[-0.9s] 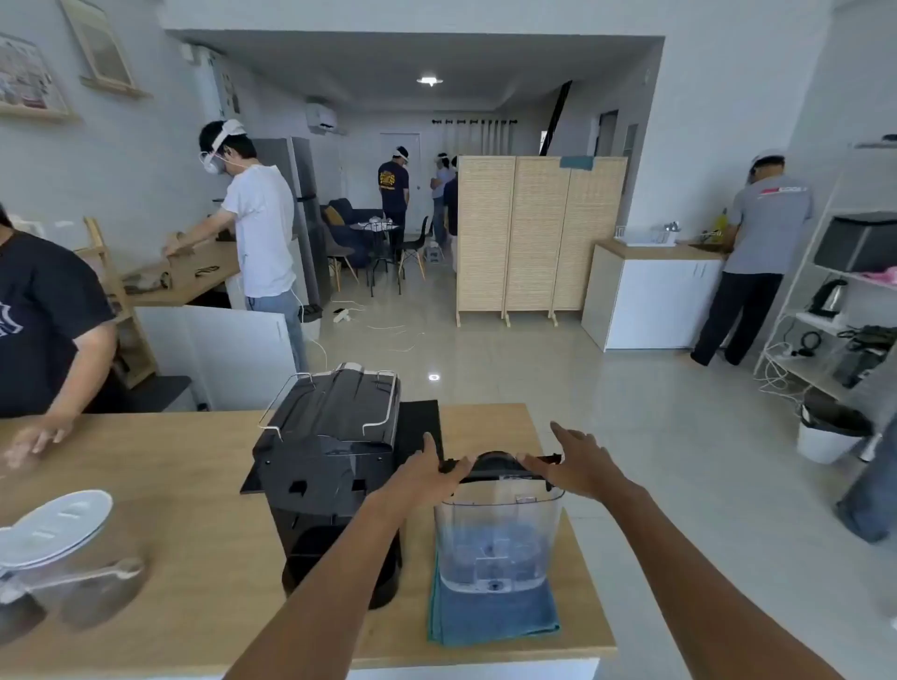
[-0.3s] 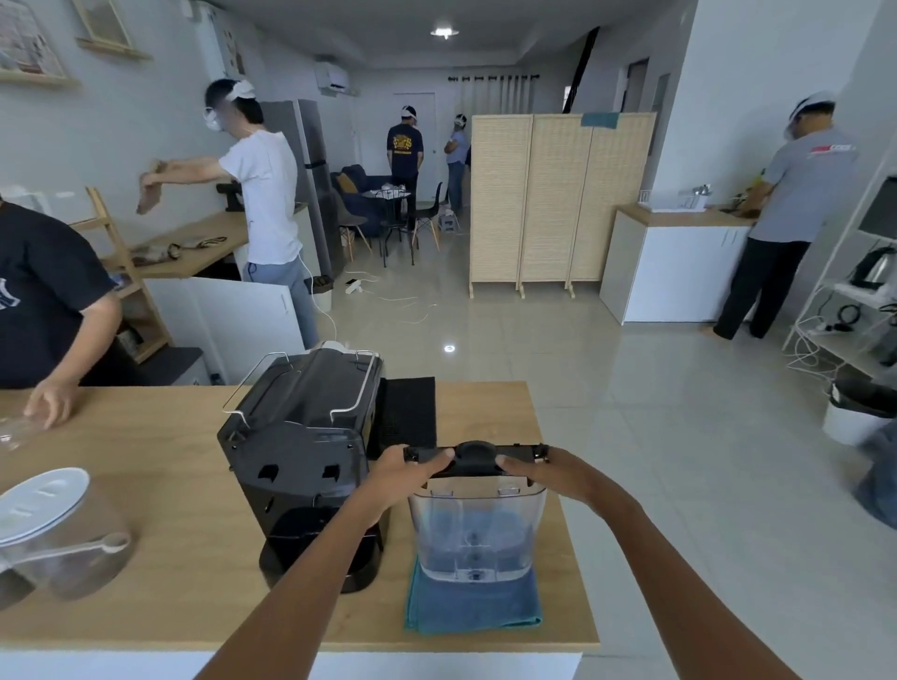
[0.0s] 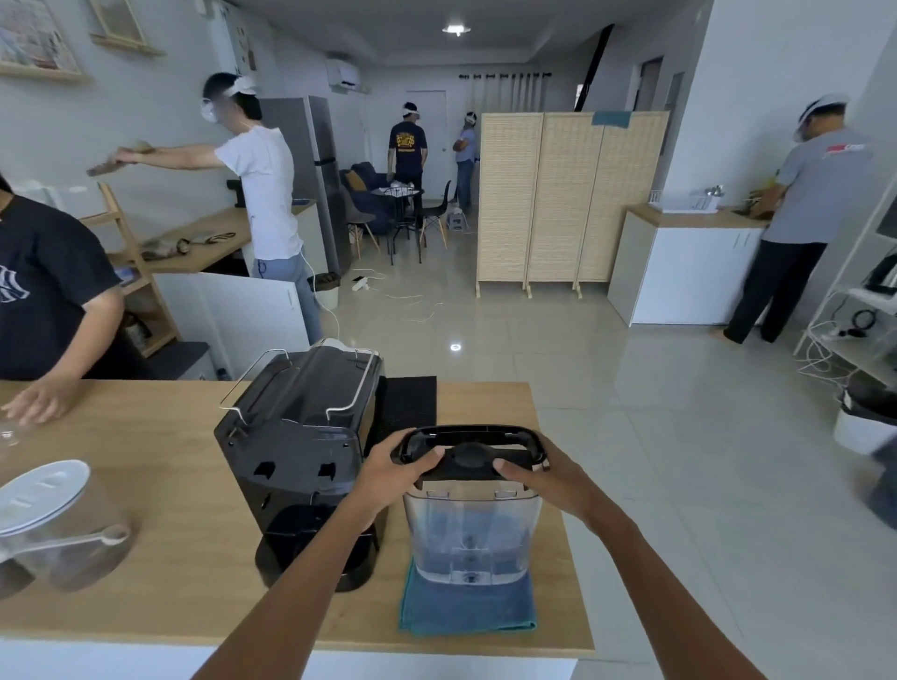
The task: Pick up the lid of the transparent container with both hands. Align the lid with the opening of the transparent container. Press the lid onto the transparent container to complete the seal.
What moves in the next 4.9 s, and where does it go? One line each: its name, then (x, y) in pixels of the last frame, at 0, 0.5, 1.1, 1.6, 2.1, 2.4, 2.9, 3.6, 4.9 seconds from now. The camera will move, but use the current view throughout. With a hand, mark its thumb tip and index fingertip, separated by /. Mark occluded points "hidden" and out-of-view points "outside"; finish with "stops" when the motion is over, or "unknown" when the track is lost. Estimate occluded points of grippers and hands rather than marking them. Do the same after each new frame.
transparent water tank with black hinged lid: (471, 516) (471, 515) (470, 514) (471, 512) (470, 512) (472, 513) (452, 521) (288, 500) (268, 494)
left hand: (445, 451)/(425, 436) (436, 450)/(413, 425) (411, 430)/(416, 437) (423, 444)/(411, 415) (454, 482)/(412, 426) (464, 511)/(418, 431) (433, 525)/(383, 449) (267, 517)/(227, 435) (247, 494)/(219, 427)
right hand: (493, 464)/(507, 438) (493, 459)/(528, 413) (516, 431)/(532, 413) (519, 454)/(537, 416) (510, 485)/(538, 431) (491, 513)/(530, 441) (473, 522)/(514, 439) (302, 502)/(375, 416) (296, 496)/(360, 427)

